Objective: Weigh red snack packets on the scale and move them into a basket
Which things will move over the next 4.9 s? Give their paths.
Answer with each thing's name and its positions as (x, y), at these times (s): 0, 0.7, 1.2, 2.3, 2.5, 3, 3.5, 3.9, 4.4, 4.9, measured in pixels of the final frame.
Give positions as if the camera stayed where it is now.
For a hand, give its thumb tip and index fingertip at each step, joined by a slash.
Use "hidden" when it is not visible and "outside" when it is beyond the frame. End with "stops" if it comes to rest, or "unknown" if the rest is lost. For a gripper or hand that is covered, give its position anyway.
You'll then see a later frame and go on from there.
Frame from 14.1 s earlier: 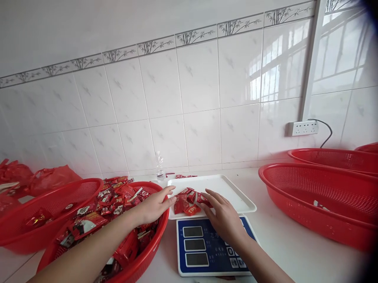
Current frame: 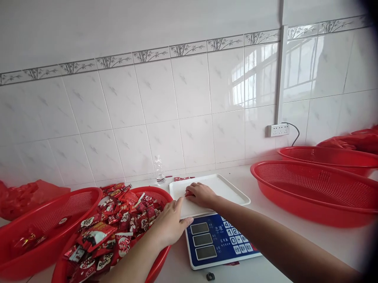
bunch of red snack packets: (190, 193) (260, 165) hidden hidden hidden hidden hidden hidden hidden hidden
slim red snack packet with white label: hidden (192, 192) (192, 192) (279, 171) hidden hidden hidden hidden hidden hidden
left hand: (190, 217)/(184, 198) (184, 213)/(179, 197) (182, 214)/(180, 197) (156, 217)/(155, 211) (157, 227)/(156, 210) (154, 234)/(158, 210) (143, 201)/(148, 196) (147, 196)/(149, 193) (152, 197)/(153, 195) (150, 198)/(152, 196)
right hand: (187, 197)/(186, 194) (245, 160)/(247, 163) (251, 171)/(251, 166) (277, 166)/(266, 166) (267, 173)/(262, 165) (179, 207)/(173, 197) (146, 252)/(153, 245) (159, 244)/(151, 235) (160, 243)/(153, 231) (159, 225)/(154, 222)

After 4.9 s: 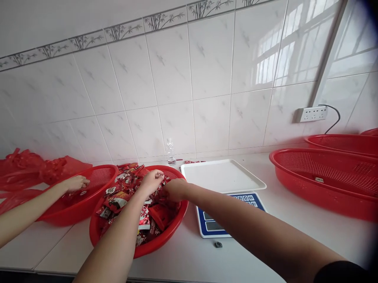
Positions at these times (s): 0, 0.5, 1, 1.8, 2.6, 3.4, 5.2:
dark red packet with white pattern: hidden (184, 170) (211, 179) stops
bright red square snack packet: hidden hidden hidden (167, 179) (215, 168) stops
small red and white candy: hidden hidden hidden hidden (168, 181) (158, 171) (163, 173)
left hand: (163, 176)/(165, 175) (170, 191)/(172, 187) (180, 198)/(180, 189) (165, 187)/(168, 180) (169, 179)/(167, 173) (160, 168)/(159, 166) (164, 169)/(162, 168)
right hand: (172, 199)/(167, 197) (183, 173)/(181, 171) (216, 150)/(223, 131) (168, 190)/(164, 175) (216, 167)/(214, 160) unknown

